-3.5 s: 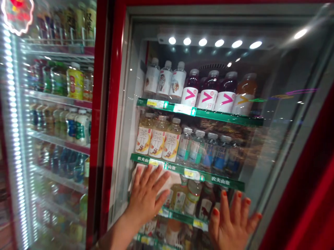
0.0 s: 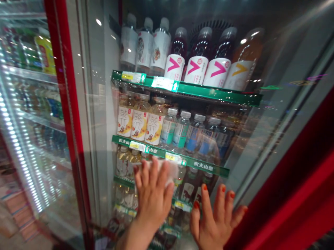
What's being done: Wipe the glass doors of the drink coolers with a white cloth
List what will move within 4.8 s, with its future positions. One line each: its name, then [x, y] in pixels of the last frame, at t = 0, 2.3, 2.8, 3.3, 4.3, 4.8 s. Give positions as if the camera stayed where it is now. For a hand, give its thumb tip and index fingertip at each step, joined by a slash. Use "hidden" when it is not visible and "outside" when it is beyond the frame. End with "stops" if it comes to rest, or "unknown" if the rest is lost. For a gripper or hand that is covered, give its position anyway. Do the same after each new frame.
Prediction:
white cloth: [162, 171] [108, 170] [118, 163] [131, 172] [139, 175] [143, 177]
left hand: [159, 182]/[158, 165] [123, 184]/[113, 169] [126, 181]/[117, 164] [139, 187]/[133, 169] [145, 192]/[145, 177] [139, 184]/[138, 170]
right hand: [197, 201]/[205, 189] [191, 205]/[200, 192] [191, 203]/[200, 192] [191, 202]/[199, 193] stops

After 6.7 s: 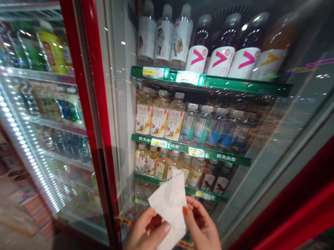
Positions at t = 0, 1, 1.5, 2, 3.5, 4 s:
white cloth: [171, 207] [293, 172] [264, 144] [203, 156] [204, 199] [197, 177]
left hand: [165, 225]/[169, 205] [150, 163]/[147, 147] [158, 153]/[153, 137] [158, 153]/[153, 138] [159, 154]/[154, 138] [145, 168]/[138, 156]
right hand: [183, 208]/[179, 200] [231, 171]/[276, 157] [201, 170]/[242, 148] [178, 184]/[196, 158] [183, 206]/[197, 189] [180, 187]/[186, 167]

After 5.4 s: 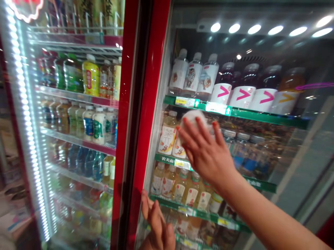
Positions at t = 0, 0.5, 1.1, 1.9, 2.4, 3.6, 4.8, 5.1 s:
white cloth: [194, 125] [328, 179] [210, 134] [278, 135] [202, 156] outside outside outside
left hand: [170, 221]/[153, 204] [179, 190]/[177, 175] [183, 174]/[186, 158] [208, 151]/[212, 129] [186, 176]/[186, 161] [183, 195]/[185, 184] [162, 244]/[165, 232] [162, 241]/[166, 232]
right hand: [182, 158]/[173, 138] [283, 191]/[303, 169] [200, 154]/[211, 130] [243, 155]/[279, 133] [205, 173]/[209, 151] [241, 248]/[269, 248] outside outside/[201, 245]

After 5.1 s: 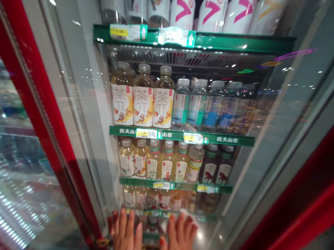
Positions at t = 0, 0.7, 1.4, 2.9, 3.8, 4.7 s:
white cloth: [177, 222] outside outside [151, 222] outside outside
left hand: [136, 222]/[132, 213] [144, 225]/[136, 228] [137, 239]/[130, 242] outside outside outside
right hand: [170, 231]/[176, 216] [206, 244]/[223, 246] outside [136, 229]/[135, 214] outside outside

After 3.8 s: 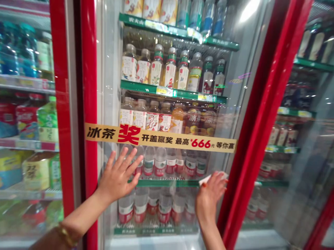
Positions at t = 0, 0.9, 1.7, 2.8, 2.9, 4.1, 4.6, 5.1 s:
white cloth: [213, 179] [203, 193] [204, 171] [115, 176] [113, 222] [207, 198] hidden hidden
left hand: [139, 170]/[142, 156] [142, 190]/[146, 176] [141, 191]/[144, 179] [114, 224]/[94, 210] [113, 226]/[98, 212] [130, 209]/[133, 198] stops
right hand: [199, 186]/[213, 174] [187, 201]/[203, 194] [188, 178]/[202, 167] [108, 203]/[99, 184] [111, 238]/[103, 224] [193, 207]/[206, 195] unknown

